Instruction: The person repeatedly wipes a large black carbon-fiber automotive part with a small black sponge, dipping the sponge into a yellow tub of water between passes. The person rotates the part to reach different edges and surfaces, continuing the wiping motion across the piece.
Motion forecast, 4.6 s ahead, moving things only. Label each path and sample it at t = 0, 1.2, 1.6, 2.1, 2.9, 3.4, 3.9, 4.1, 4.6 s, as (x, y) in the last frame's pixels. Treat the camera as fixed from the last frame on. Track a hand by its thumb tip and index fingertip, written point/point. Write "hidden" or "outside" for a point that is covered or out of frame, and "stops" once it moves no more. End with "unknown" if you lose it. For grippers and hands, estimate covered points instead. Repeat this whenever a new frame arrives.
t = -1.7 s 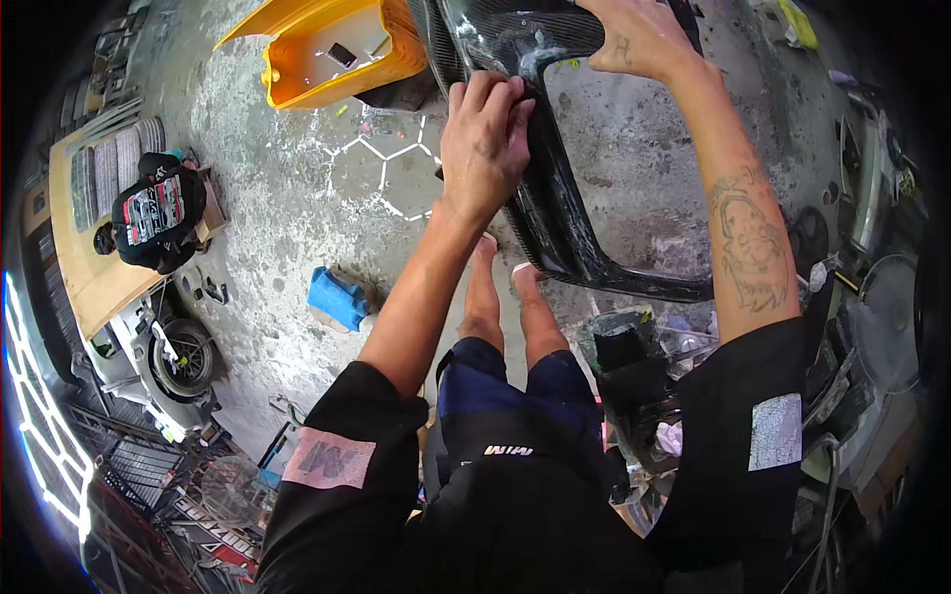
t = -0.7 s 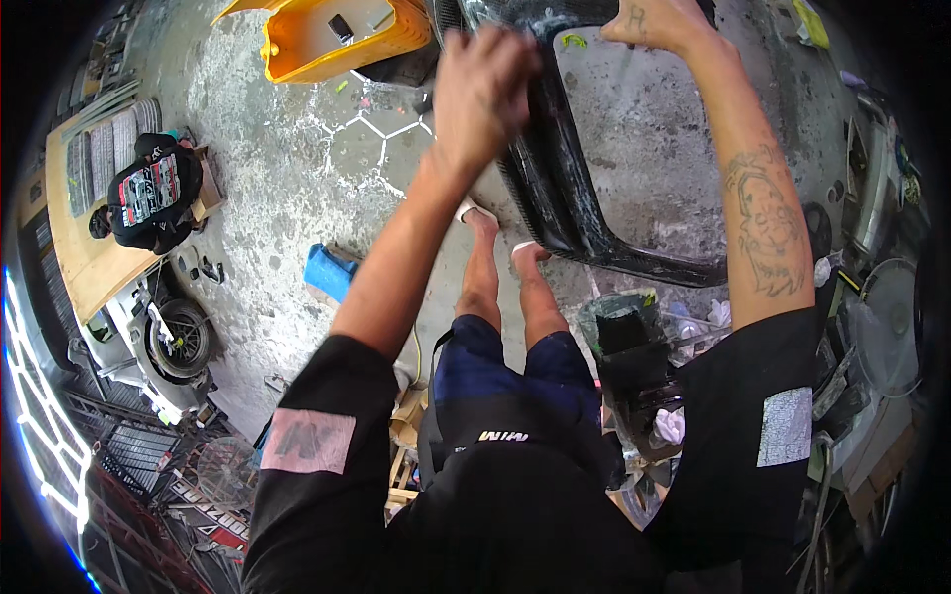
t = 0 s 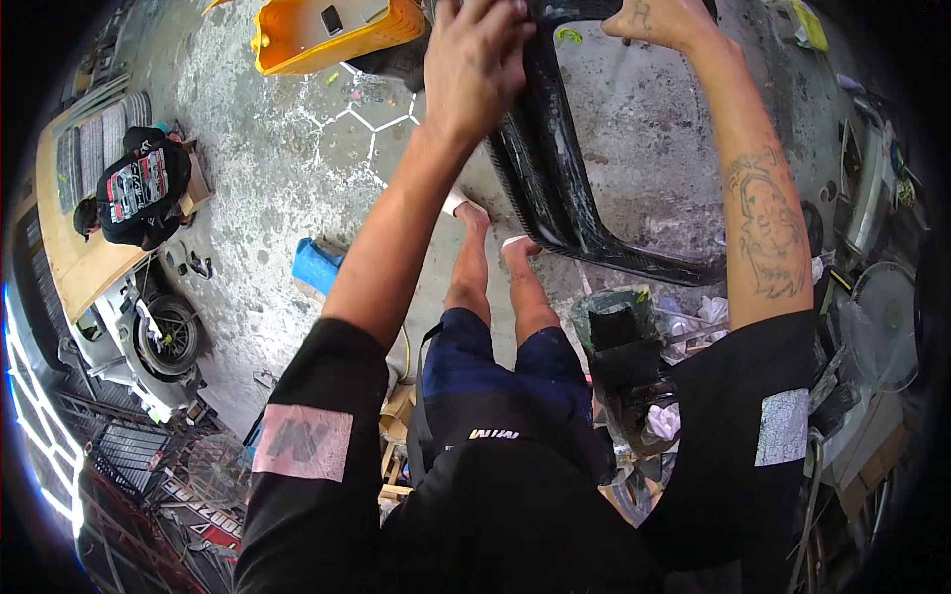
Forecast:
black carbon-fiber car bumper: (542, 30) outside outside outside outside outside outside outside outside
small black sanding sponge: (513, 15) outside (371, 14) (356, 16) (511, 39) (501, 15) (432, 6) (353, 118) (272, 209)
left hand: (521, 32)/(534, 21) outside outside outside/(371, 2) (524, 62)/(536, 43) (525, 50)/(525, 41) (456, 1)/outside (376, 117)/(369, 108) (281, 203)/(273, 208)
right hand: (600, 26)/outside (635, 24)/outside (642, 38)/outside (627, 54)/outside (614, 28)/outside (604, 37)/outside (628, 37)/outside (609, 85)/outside (499, 397)/(503, 384)

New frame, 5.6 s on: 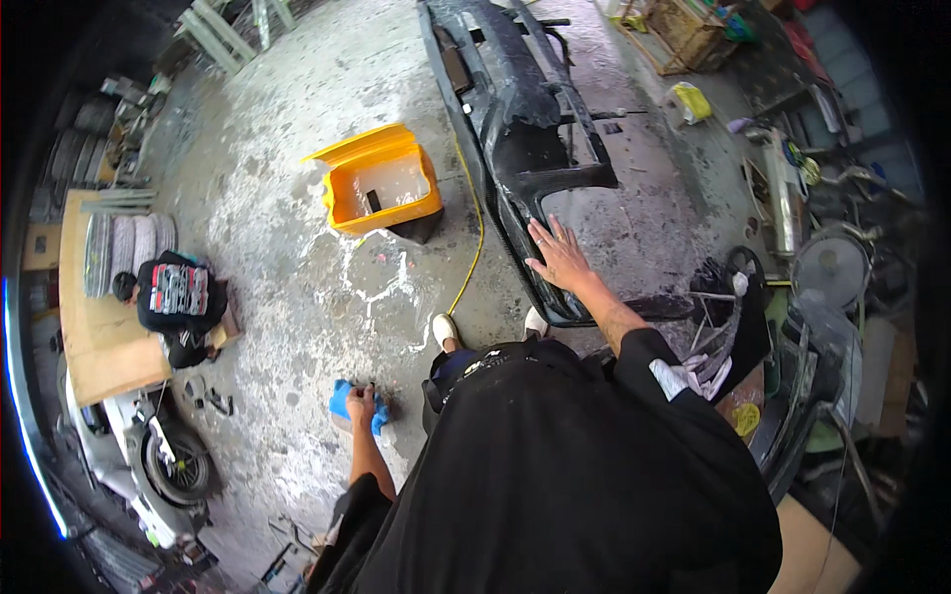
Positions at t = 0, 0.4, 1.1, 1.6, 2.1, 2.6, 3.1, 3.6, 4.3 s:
small black sanding sponge: (367, 395) (409, 452) (449, 307) (498, 302) (425, 416) (425, 448) (421, 444) (419, 465) (421, 462)
left hand: (370, 384)/(368, 390) (413, 442)/(409, 449) (455, 305)/(444, 297) (502, 289)/(495, 287) (417, 391)/(414, 393) (416, 426)/(415, 431) (413, 421)/(412, 426) (412, 442)/(408, 449) (412, 440)/(410, 447)
right hand: (529, 262)/(532, 226) (557, 223)/(554, 189) (514, 305)/(509, 279) (542, 266)/(538, 256) (544, 187)/(544, 188) (552, 197)/(551, 195) stops

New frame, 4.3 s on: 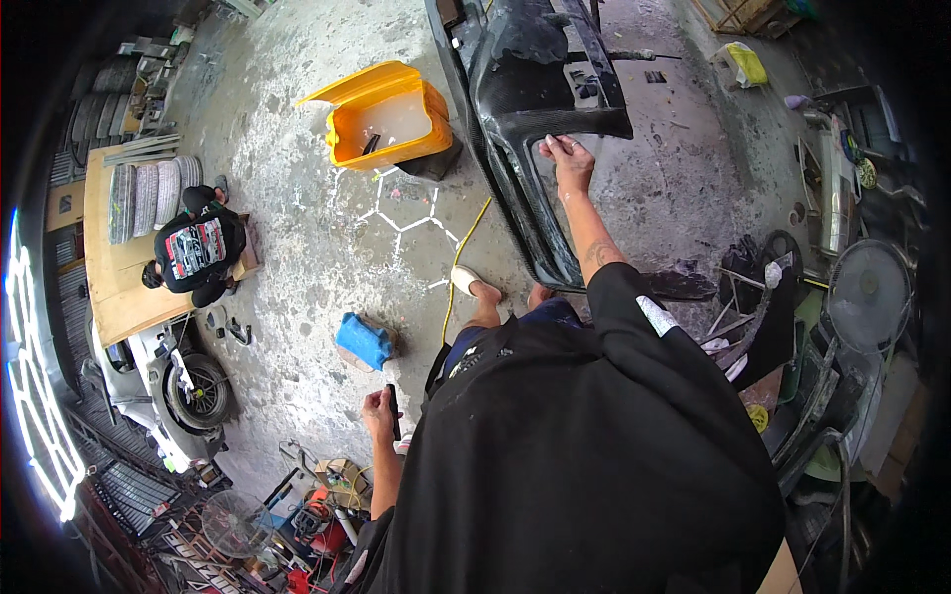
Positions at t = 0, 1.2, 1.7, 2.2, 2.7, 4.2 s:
small black sanding sponge: (394, 410) (392, 401) (395, 406) (393, 401) (416, 318) (431, 270)
left hand: (387, 387)/(386, 393) (387, 377)/(386, 385) (388, 383)/(388, 390) (385, 380)/(385, 387) (408, 291)/(416, 291) (437, 264)/(428, 237)
right hand: (549, 138)/(551, 136) (546, 137)/(551, 135) (545, 136)/(550, 136) (573, 159)/(574, 153) (496, 225)/(495, 219) (460, 282)/(453, 276)

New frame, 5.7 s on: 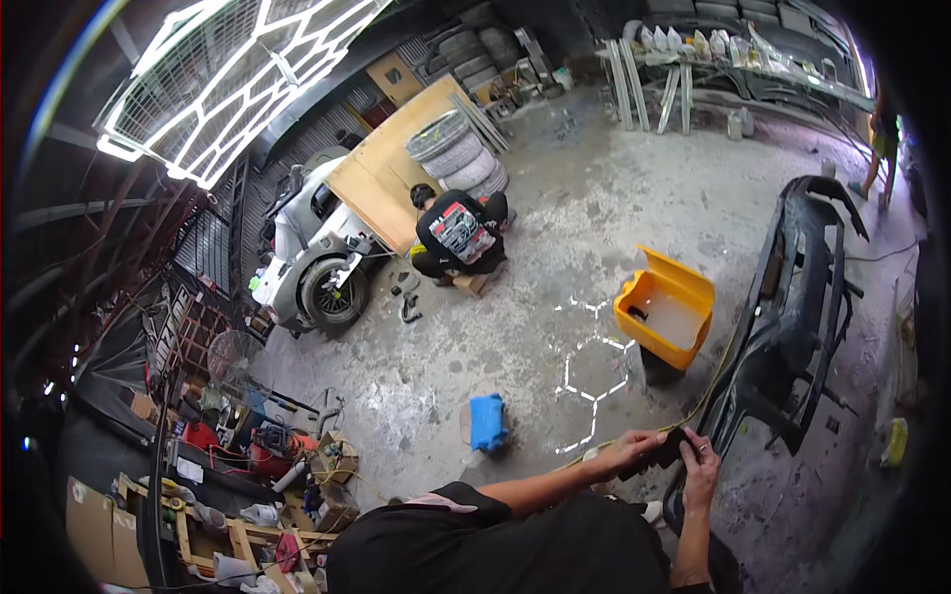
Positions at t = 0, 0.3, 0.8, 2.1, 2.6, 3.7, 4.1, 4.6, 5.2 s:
small black sanding sponge: (654, 453) (664, 452) (647, 389) (639, 344) (629, 350) (623, 348) (615, 350) (618, 359) (678, 335)
left hand: (662, 435)/(670, 445) (674, 434)/(671, 456) (654, 372)/(652, 392) (644, 321)/(646, 349) (638, 325)/(649, 351) (629, 323)/(641, 347) (620, 334)/(631, 351) (625, 365)/(629, 362) (688, 344)/(690, 343)
right hand: (682, 445)/(684, 431) (693, 448)/(698, 435) (670, 394)/(677, 378) (661, 338)/(677, 331) (647, 338)/(669, 325) (646, 344)/(656, 339) (635, 350)/(653, 337) (637, 358)/(642, 361) (697, 338)/(698, 342)

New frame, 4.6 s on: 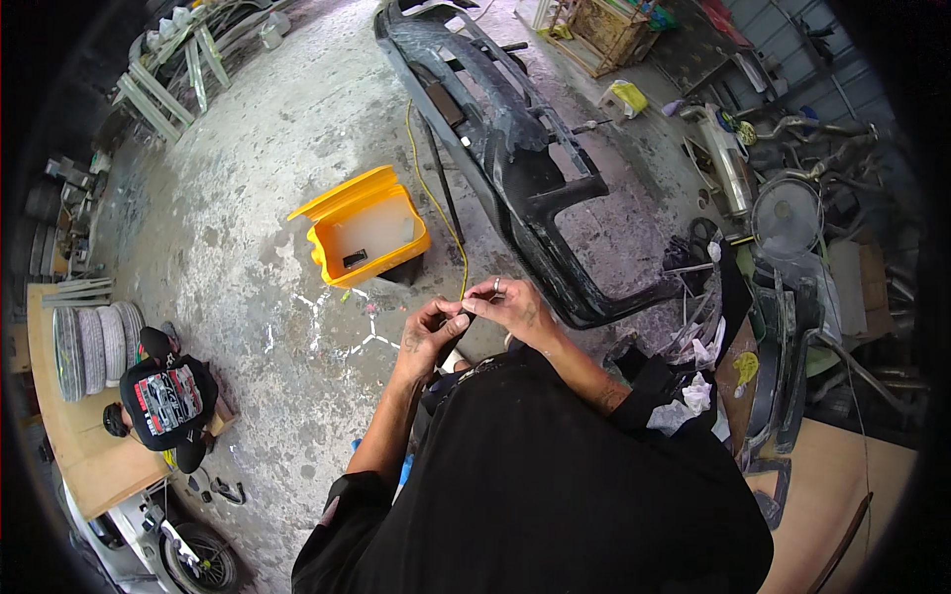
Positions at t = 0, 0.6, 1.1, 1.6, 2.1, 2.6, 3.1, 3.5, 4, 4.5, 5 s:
black carbon-fiber car bumper: (516, 148) (516, 148) (516, 148) (516, 148) (511, 176) (499, 176) (510, 186) (519, 198) (511, 201) (504, 198) (490, 188)
small black sanding sponge: (453, 327) (461, 239) (371, 232) (392, 215) (415, 197) (516, 204) (521, 244) (536, 225) (558, 260) (532, 227) (536, 253)
left hand: (467, 322)/(462, 315) (480, 235)/(475, 232) (381, 235)/(376, 233) (392, 234)/(389, 233) (417, 204)/(417, 195) (524, 210)/(517, 198) (529, 243)/(521, 234) (542, 228)/(538, 217) (565, 256)/(558, 252) (538, 221)/(529, 220) (544, 251)/(533, 250)
right hand: (469, 305)/(469, 299) (482, 221)/(480, 222) (500, 125)/(515, 105) (518, 119)/(530, 106) (504, 122)/(522, 100) (567, 224)/(546, 193) (575, 212)/(541, 173) (571, 212)/(539, 172) (568, 212)/(538, 171) (564, 211)/(531, 169) (542, 205)/(513, 164)

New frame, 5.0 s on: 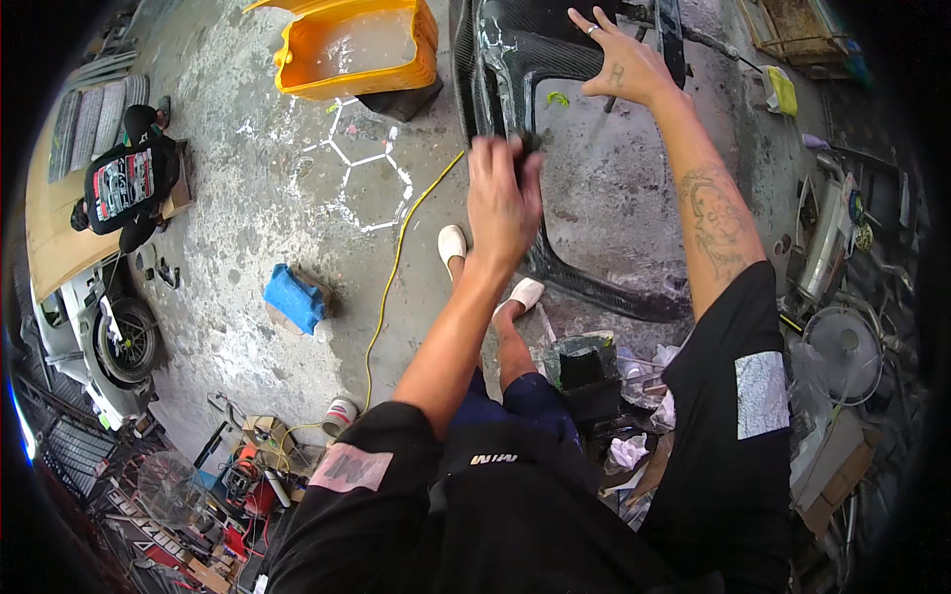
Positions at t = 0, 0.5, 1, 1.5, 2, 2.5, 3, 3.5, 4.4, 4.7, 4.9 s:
black carbon-fiber car bumper: (535, 37) outside outside (584, 47) (601, 8) outside (586, 5) outside outside outside outside
small black sanding sponge: (520, 153) (425, 139) (486, 138) (507, 155) (477, 122) outside outside outside outside outside outside
left hand: (537, 158)/(517, 147) (421, 132)/(420, 141) (484, 128)/(483, 137) (496, 123)/(504, 134) (469, 92)/(474, 99) outside outside outside outside outside outside
right hand: (590, 92)/(577, 11) (606, 106)/(581, 16) (646, 88)/outside (653, 80)/outside (667, 94)/(639, 5) (739, 28)/(737, 22) (721, 42)/(716, 60) (709, 49)/(708, 70) outside outside outside

